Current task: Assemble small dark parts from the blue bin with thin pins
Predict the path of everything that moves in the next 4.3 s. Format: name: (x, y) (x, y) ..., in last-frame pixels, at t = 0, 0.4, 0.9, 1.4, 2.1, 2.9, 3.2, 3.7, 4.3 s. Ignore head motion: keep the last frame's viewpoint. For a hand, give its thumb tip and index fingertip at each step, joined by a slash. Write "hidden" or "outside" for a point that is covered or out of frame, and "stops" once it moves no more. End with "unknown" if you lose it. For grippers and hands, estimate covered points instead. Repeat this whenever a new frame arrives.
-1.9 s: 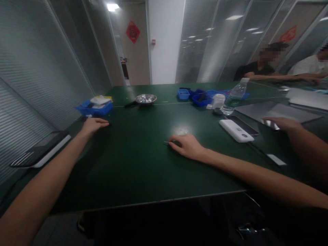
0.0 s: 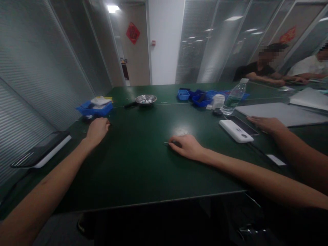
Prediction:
thin metal pin tool: (167, 143) (167, 143) (166, 142) (165, 147) (195, 171) (223, 182) (167, 143) (159, 142) (159, 142)
small dark part: hidden hidden hidden (157, 147) (160, 147) (160, 147) (156, 146) (152, 142) (155, 144)
left hand: (106, 130)/(107, 131) (106, 130)/(106, 131) (115, 131)/(115, 130) (156, 154)/(158, 151) (157, 157)/(159, 152) (155, 155)/(159, 153) (154, 153)/(157, 151) (151, 149)/(153, 148) (152, 150)/(153, 149)
right hand: (169, 150)/(168, 148) (169, 150)/(168, 148) (169, 150)/(167, 148) (169, 155)/(166, 152) (205, 184)/(198, 185) (238, 206)/(226, 188) (170, 152)/(167, 148) (162, 150)/(159, 147) (162, 151)/(160, 149)

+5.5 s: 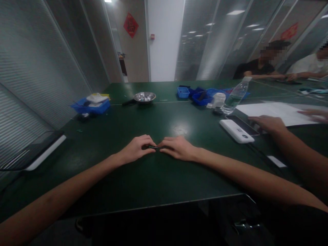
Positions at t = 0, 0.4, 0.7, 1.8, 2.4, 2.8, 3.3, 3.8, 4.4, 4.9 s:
thin metal pin tool: (156, 147) (158, 148) (159, 146) (161, 140) stops
small dark part: (153, 147) (154, 147) (153, 148) (126, 127) (109, 123) (109, 123) (110, 123) (111, 123) (119, 124) (126, 126)
left hand: (153, 156)/(155, 154) (155, 159)/(155, 152) (156, 160)/(156, 153) (122, 134)/(123, 131) (99, 129)/(97, 126) (99, 127)/(98, 126) (106, 128)/(105, 127) (106, 127)/(105, 127) (108, 133)/(109, 133) (124, 133)/(123, 131)
right hand: (160, 157)/(157, 153) (158, 157)/(156, 152) (156, 158)/(153, 155) (163, 148)/(162, 146) stops

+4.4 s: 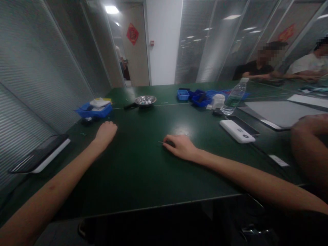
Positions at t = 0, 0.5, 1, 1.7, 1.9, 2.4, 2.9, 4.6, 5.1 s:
thin metal pin tool: (161, 142) (161, 142) (159, 146) (159, 148) (158, 149) (164, 139) stops
small dark part: (121, 127) (128, 129) (153, 146) (156, 149) (155, 149) (152, 144) (135, 131) (104, 128) (104, 128)
left hand: (111, 136)/(112, 135) (126, 135)/(125, 133) (151, 155)/(153, 152) (154, 156)/(156, 154) (155, 159)/(156, 155) (149, 151)/(150, 149) (131, 139)/(134, 136) (28, 163)/(25, 162) unknown
right hand: (164, 150)/(163, 148) (163, 150)/(162, 147) (162, 155)/(160, 151) (161, 156)/(159, 153) (161, 156)/(159, 153) (165, 147)/(165, 146) stops

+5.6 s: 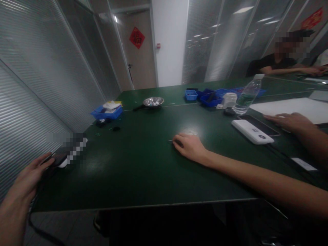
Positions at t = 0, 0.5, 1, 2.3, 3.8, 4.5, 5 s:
thin metal pin tool: (171, 141) (171, 140) (171, 141) (173, 134) (173, 135) (173, 142) (173, 144)
small dark part: (116, 128) (116, 128) (116, 128) hidden (167, 142) stops
right hand: (173, 148)/(172, 147) (173, 148)/(173, 147) (173, 148)/(172, 147) (175, 142)/(174, 142) (174, 143)/(173, 143) (177, 150)/(175, 147) (177, 152)/(175, 149)

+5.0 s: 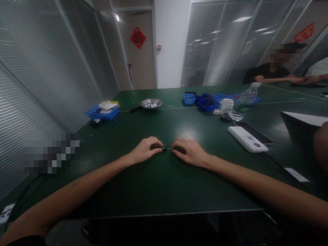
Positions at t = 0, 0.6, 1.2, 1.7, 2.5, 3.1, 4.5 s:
left hand: (160, 155)/(162, 153) (162, 159)/(163, 156) (163, 159)/(164, 156) (159, 155)/(163, 151) (158, 161)/(165, 155) (159, 163)/(165, 158) (108, 137)/(108, 135)

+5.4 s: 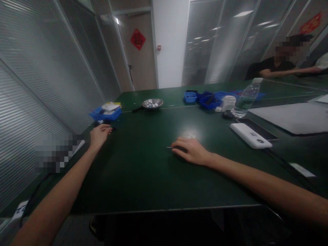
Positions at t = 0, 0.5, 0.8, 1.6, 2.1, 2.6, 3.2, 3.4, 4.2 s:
small dark part: (113, 129) (114, 129) (114, 129) (126, 130) (135, 130) (163, 149) stops
left hand: (109, 133)/(109, 131) (110, 133)/(108, 133) (110, 134)/(108, 133) (112, 135)/(110, 136) (132, 138)/(134, 136) (160, 156)/(163, 153) (162, 158)/(164, 155) (162, 157)/(164, 155) (163, 160)/(165, 156)

